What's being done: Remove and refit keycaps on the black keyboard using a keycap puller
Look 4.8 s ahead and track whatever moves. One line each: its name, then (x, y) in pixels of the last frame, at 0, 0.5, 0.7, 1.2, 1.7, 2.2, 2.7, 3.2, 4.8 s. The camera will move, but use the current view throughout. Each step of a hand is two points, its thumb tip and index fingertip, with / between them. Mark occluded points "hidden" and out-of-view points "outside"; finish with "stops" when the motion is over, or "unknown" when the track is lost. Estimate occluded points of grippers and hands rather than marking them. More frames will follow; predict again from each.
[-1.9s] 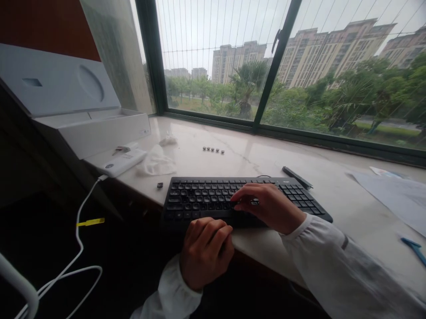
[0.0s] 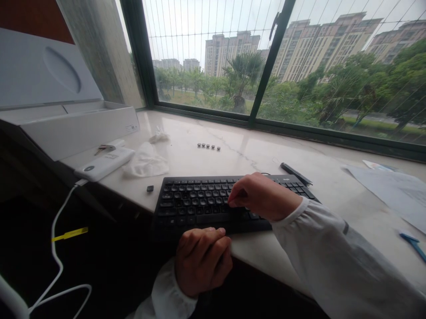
right hand: (234, 205)/(229, 206) (233, 205)/(231, 205) (233, 205)/(231, 204) (230, 205)/(229, 201) (236, 203)/(230, 207) (236, 204)/(231, 211) (244, 205)/(233, 211) (239, 204)/(231, 210) (232, 200)/(230, 197)

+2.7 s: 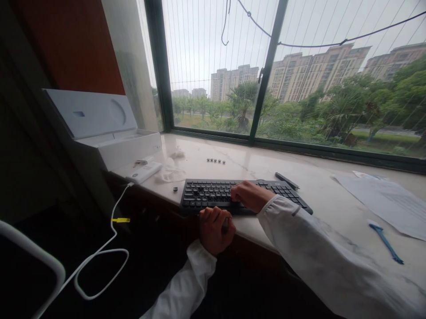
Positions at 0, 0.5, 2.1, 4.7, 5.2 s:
right hand: (242, 198)/(235, 203) (238, 197)/(234, 202) (234, 195)/(233, 194) (223, 161)/(223, 160) (223, 174)/(224, 171)

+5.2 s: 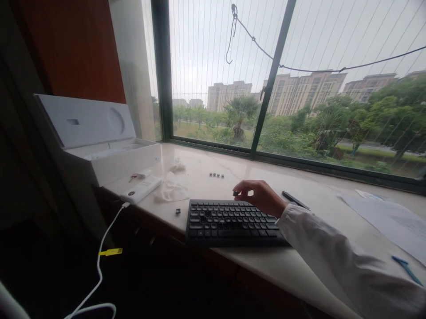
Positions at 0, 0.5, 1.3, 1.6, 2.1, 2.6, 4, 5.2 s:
small black keycap: (236, 193) (243, 212) (242, 215) (242, 217) (240, 219) (239, 223) stops
right hand: (234, 197)/(235, 193) (245, 219)/(242, 213) (247, 219)/(239, 216) (247, 219)/(240, 219) (242, 221)/(241, 221) (237, 224)/(240, 225) stops

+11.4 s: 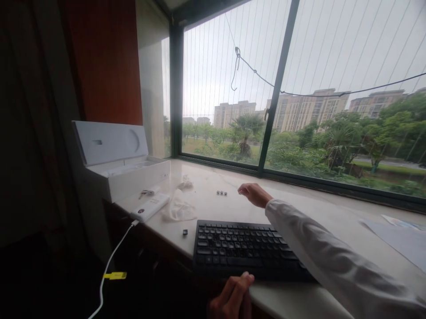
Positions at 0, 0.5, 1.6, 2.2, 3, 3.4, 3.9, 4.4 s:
small black keycap: (239, 191) (256, 231) (248, 252) (245, 246) (245, 249) (242, 256) stops
left hand: (242, 287)/(254, 278) (249, 292)/(255, 277) (249, 266)/(248, 256) (243, 250)/(245, 246) (252, 287)/(254, 271) (251, 297)/(254, 273) stops
right hand: (240, 191)/(238, 193) (256, 234)/(253, 232) (251, 253)/(244, 248) (249, 257)/(242, 251) (247, 254)/(243, 246) (249, 257)/(241, 252) (246, 255)/(242, 252) (245, 255)/(241, 253)

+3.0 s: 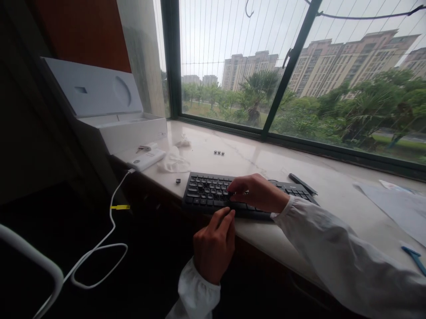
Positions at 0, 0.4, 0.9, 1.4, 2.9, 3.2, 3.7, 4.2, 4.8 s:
left hand: (231, 221)/(236, 211) (229, 228)/(235, 212) stops

